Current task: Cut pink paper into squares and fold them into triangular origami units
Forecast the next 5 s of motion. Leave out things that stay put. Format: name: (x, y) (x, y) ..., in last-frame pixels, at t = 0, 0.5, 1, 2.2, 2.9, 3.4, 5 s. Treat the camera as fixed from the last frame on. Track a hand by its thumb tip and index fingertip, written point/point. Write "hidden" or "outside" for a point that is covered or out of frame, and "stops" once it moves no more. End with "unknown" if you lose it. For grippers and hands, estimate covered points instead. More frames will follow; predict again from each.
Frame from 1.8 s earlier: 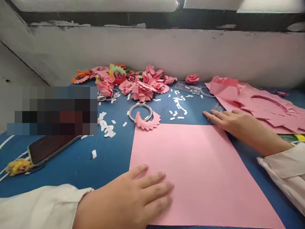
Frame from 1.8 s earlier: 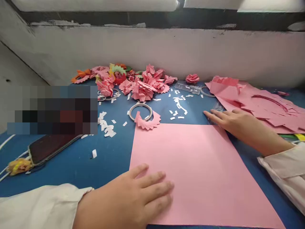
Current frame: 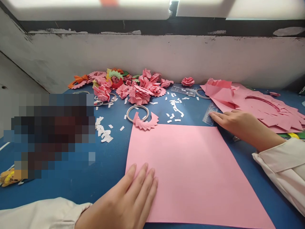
clear plastic stencil ruler: (211, 114) (209, 114) (212, 109) (197, 165) (194, 164) (191, 159) (190, 160)
blue and silver drawing compass: hidden hidden hidden (259, 146) (234, 137) (237, 136) hidden
left hand: (148, 203)/(157, 185) (150, 208)/(155, 189) (152, 210)/(162, 193) (186, 215)/(182, 171) (177, 202)/(183, 178) (168, 190)/(180, 171) (169, 183)/(171, 178)
right hand: (214, 127)/(213, 118) (210, 126)/(210, 119) (209, 124)/(211, 116) (215, 214)/(191, 193) (236, 147)/(236, 137) (242, 146)/(242, 137) unknown

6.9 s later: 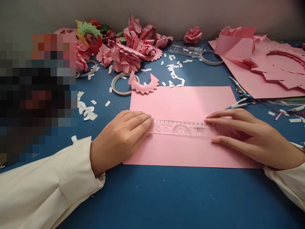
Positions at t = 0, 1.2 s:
left hand: (150, 130)/(154, 123) (150, 137)/(148, 132)
right hand: (214, 136)/(205, 122) (223, 134)/(205, 123)

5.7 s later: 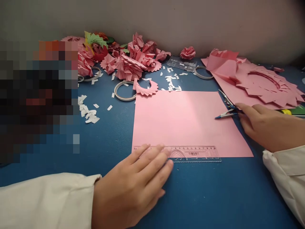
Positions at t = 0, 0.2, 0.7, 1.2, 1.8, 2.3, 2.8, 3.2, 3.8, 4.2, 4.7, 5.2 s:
clear plastic stencil ruler: (177, 153) (177, 155) (175, 161) (172, 160) (171, 157) (172, 158) (173, 158) (171, 157) (171, 157) (171, 156) (170, 154) (172, 156)
blue and silver drawing compass: hidden (227, 112) (214, 116) (212, 118) (208, 123) (215, 126) (211, 126) (205, 124) (204, 127) (204, 126) (205, 125) (206, 124)
left hand: (165, 190)/(175, 162) (169, 208)/(177, 166) (167, 214)/(175, 170) (167, 215)/(174, 170) (166, 205)/(174, 170) (170, 211)/(174, 170) (170, 211)/(174, 171) (165, 212)/(169, 186) (152, 211)/(131, 217) (140, 178)/(125, 187) (142, 173)/(130, 194) (146, 177)/(155, 164)

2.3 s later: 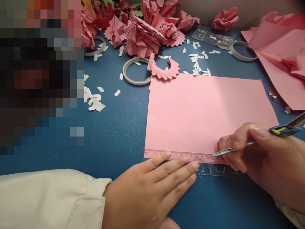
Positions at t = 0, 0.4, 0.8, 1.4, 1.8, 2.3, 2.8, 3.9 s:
blue and silver drawing compass: (279, 132) (277, 132) (277, 131) (271, 134) (273, 134) (276, 132) (274, 129) (271, 127)
left hand: (192, 228)/(195, 177) (192, 228)/(195, 177) outside/(188, 194) (164, 216)/(142, 222) (153, 180)/(136, 191) (158, 181)/(143, 204) (162, 183)/(173, 168) (161, 186)/(172, 168)
right hand: (249, 124)/(237, 144) (241, 126)/(234, 150) (241, 126)/(233, 150) (238, 130)/(233, 149) (240, 129)/(234, 149) (242, 129)/(235, 149) (236, 120)/(228, 146) (238, 122)/(229, 147)

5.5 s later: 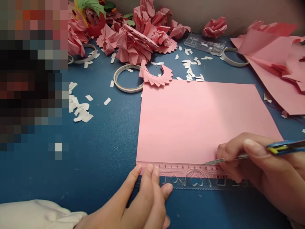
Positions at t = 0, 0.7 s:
blue and silver drawing compass: (276, 148) (264, 134)
right hand: (236, 139)/(226, 166) (222, 141)/(217, 163)

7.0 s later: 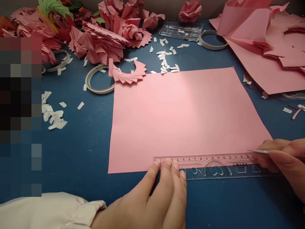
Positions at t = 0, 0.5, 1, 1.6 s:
left hand: (182, 206)/(187, 177) (180, 206)/(185, 180) (185, 200)/(178, 182) (178, 201)/(184, 175)

